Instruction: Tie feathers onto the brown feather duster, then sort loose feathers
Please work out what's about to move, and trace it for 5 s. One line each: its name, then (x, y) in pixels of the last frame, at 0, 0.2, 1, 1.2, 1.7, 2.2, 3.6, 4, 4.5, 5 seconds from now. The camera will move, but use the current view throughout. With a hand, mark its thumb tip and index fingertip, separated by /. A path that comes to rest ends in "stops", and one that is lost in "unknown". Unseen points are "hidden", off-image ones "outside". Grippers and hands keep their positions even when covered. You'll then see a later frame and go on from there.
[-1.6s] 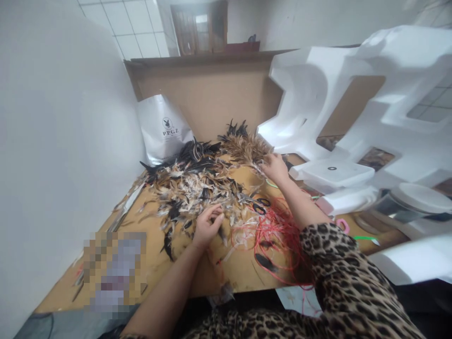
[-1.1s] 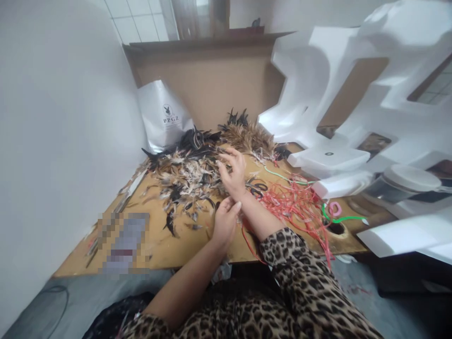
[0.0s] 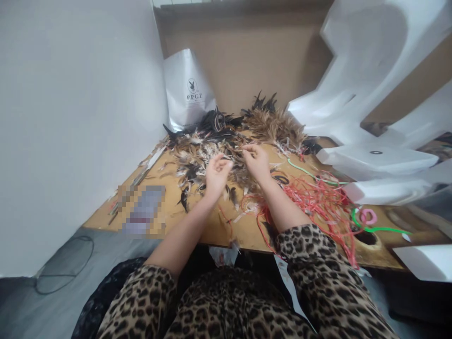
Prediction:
tangle of red plastic string: (316, 203) (316, 203) (316, 203) (309, 200) (308, 176) hidden (294, 178) stops
left hand: (233, 162)/(224, 155) (204, 154)/(200, 151) (212, 160)/(211, 157) (214, 161)/(213, 158) (213, 164)/(212, 161) (212, 162)/(211, 160) (213, 163)/(213, 162) (213, 163)/(214, 162) (217, 164)/(217, 164) (217, 164)/(219, 165)
right hand: (244, 151)/(241, 149) (243, 156)/(242, 157) (281, 201)/(274, 197) (295, 224)/(288, 217) (285, 179)/(287, 181) unknown

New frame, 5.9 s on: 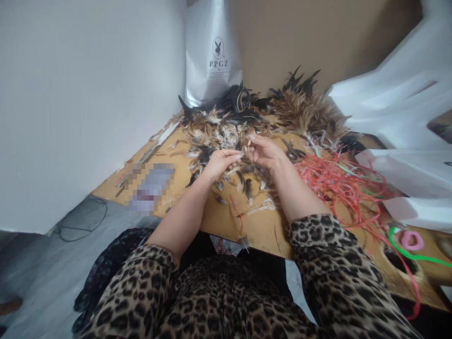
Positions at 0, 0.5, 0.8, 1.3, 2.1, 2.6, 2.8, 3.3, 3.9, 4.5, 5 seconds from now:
small bunch of brown feathers: (242, 152) (232, 143) (235, 144) (237, 146) (232, 145) (236, 146) (240, 150) (241, 148) (232, 142) stops
left hand: (243, 157)/(241, 154) (230, 146)/(228, 146) (234, 149)/(233, 150) (237, 152)/(235, 153) (228, 147)/(229, 147) (232, 149)/(231, 150) (240, 154)/(238, 155) (242, 157)/(240, 159) (231, 150)/(231, 151) (236, 151)/(236, 152) (234, 149)/(232, 152)
right hand: (248, 138)/(250, 139) (245, 140)/(248, 141) (235, 145)/(239, 148) (233, 145)/(238, 150) (231, 155)/(233, 154) (245, 152)/(248, 153) (246, 155)/(248, 156) (244, 147)/(246, 148) (252, 136)/(256, 137) (237, 147)/(239, 149) (241, 143)/(242, 144)

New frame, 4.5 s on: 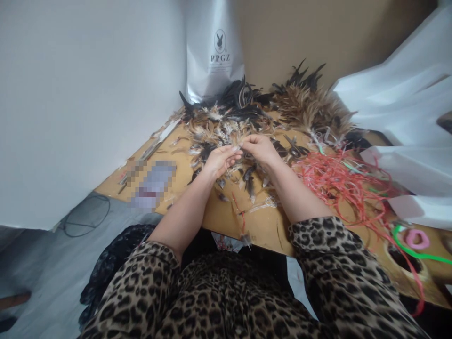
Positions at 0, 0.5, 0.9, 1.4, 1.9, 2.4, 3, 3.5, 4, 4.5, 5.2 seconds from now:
small bunch of brown feathers: (237, 141) (235, 139) (225, 135) (223, 135) (222, 135) (230, 137) (243, 144) (251, 152) (255, 155) (254, 155) (250, 150)
left hand: (238, 148)/(238, 149) (237, 146)/(234, 149) (228, 141)/(226, 144) (227, 141)/(226, 143) (227, 139)/(226, 142) (232, 142)/(231, 145) (244, 152)/(243, 154) (251, 160)/(251, 161) (250, 160)/(250, 161) (250, 161)/(249, 163) (248, 155)/(246, 158)
right hand: (239, 144)/(241, 146) (244, 140)/(245, 141) (243, 181)/(245, 182) (242, 210)/(240, 212) unknown

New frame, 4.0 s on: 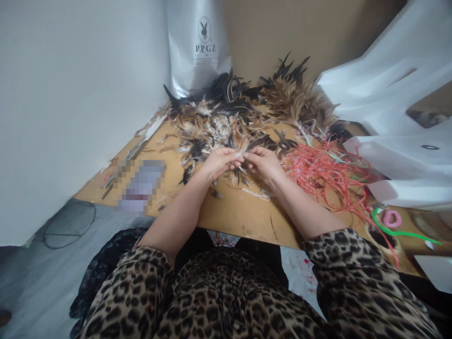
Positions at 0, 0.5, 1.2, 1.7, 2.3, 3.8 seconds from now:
small bunch of brown feathers: (246, 150) (245, 149) (242, 145) (243, 142) (235, 137) (232, 135)
left hand: (242, 155)/(242, 156) (241, 156)/(241, 158) (239, 150)/(238, 153) (240, 151)/(241, 152) (235, 147)/(234, 149) (235, 146)/(233, 150)
right hand: (243, 153)/(250, 157) (243, 157)/(246, 159) (244, 160)/(248, 162) (247, 161)/(249, 161) (240, 159)/(244, 154) (236, 169)/(236, 168)

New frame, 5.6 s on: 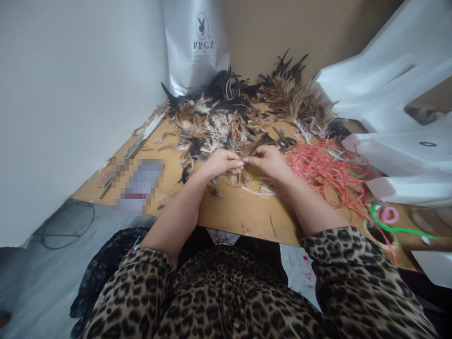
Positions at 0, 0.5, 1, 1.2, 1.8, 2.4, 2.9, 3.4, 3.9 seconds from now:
small bunch of brown feathers: (249, 152) (230, 133) (233, 134) (233, 135) (239, 143) stops
left hand: (244, 164)/(243, 167) (233, 144)/(232, 148) (235, 145)/(233, 149) (235, 145)/(233, 149) (240, 151)/(239, 153) (241, 154)/(241, 157) (242, 155)/(241, 157) (241, 154)/(242, 155) (244, 157)/(243, 159)
right hand: (243, 160)/(250, 162) (272, 139)/(273, 142) (272, 156)/(270, 156) (270, 157)/(270, 158) (249, 145)/(252, 150) (250, 144)/(252, 151) (251, 144)/(252, 150) (244, 148)/(244, 152) (243, 151)/(244, 151)

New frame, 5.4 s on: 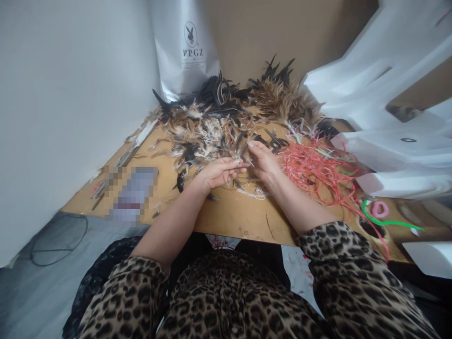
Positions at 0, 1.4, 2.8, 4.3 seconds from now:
right hand: (247, 143)/(250, 146) (240, 152)/(241, 155) (234, 154)/(237, 156) (240, 146)/(241, 150)

